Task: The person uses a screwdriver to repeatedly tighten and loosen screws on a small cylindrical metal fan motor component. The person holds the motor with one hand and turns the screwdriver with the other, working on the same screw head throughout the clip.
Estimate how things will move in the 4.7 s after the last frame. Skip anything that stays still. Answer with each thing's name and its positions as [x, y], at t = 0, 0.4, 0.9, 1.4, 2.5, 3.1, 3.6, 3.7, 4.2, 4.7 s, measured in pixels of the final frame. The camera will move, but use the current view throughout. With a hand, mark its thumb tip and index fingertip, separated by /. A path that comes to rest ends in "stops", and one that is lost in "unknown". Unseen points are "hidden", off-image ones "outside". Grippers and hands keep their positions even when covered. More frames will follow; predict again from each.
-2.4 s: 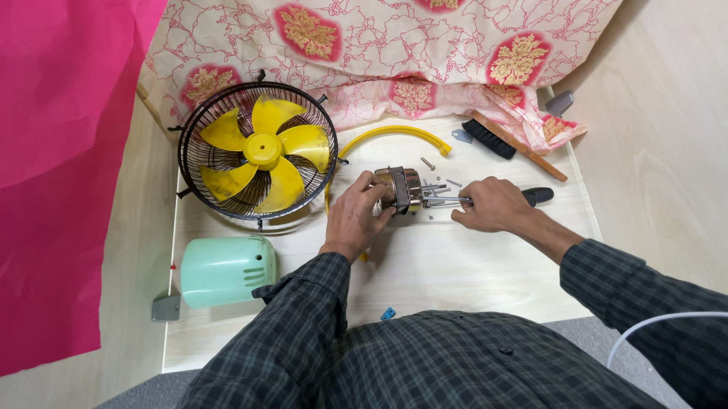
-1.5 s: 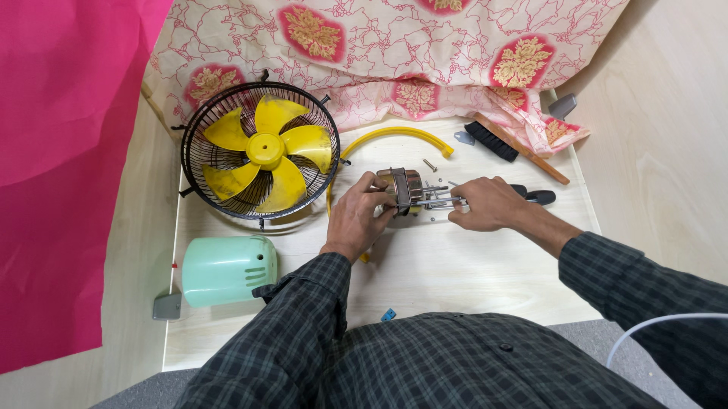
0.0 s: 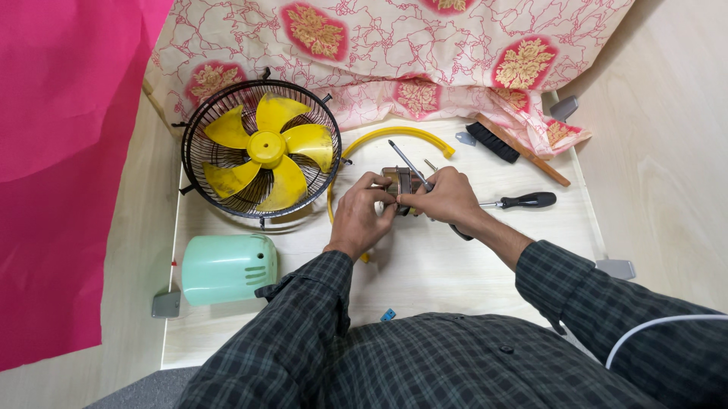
black-handled Phillips screwdriver: [429, 187] [431, 185] [431, 185] [431, 184] [429, 183] [429, 185] [430, 183] [429, 183] [430, 185] [457, 178]
right hand: [400, 200]/[419, 209] [403, 199]/[421, 205] [404, 198]/[421, 204] [403, 198]/[421, 204] [403, 199]/[421, 205] [403, 200]/[422, 205] [404, 198]/[423, 204] [404, 199]/[424, 205] [404, 200]/[424, 206] [422, 184]/[443, 202]

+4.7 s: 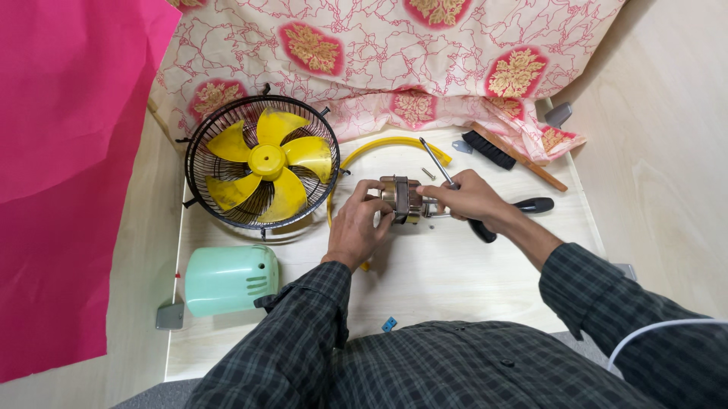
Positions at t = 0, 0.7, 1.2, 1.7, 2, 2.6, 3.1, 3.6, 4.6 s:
black-handled Phillips screwdriver: [453, 186] [465, 213] [460, 212] [463, 211] [468, 214] [473, 212] [450, 200] [427, 199] [428, 196]
right hand: [418, 193]/[440, 210] [463, 223]/[463, 218] [458, 221]/[458, 217] [468, 221]/[455, 211] [480, 221]/[456, 213] [477, 222]/[470, 211] [422, 210]/[429, 219] [405, 211]/[413, 218] [405, 212]/[412, 216]

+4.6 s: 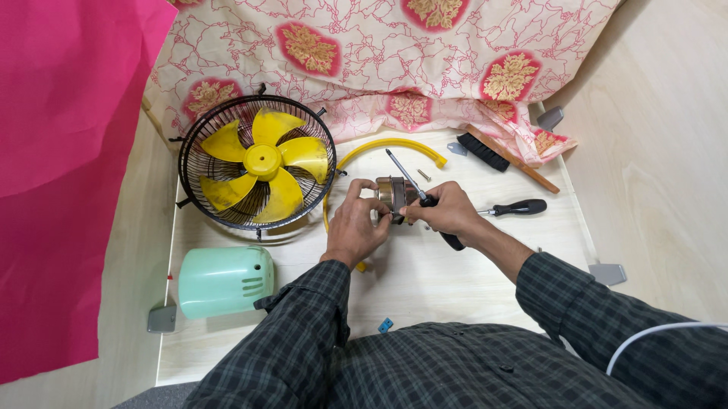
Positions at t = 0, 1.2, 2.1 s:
black-handled Phillips screwdriver: [427, 199] [465, 213] [470, 211]
right hand: [404, 214]/[410, 218] [451, 218]/[454, 221] [455, 216]/[466, 222]

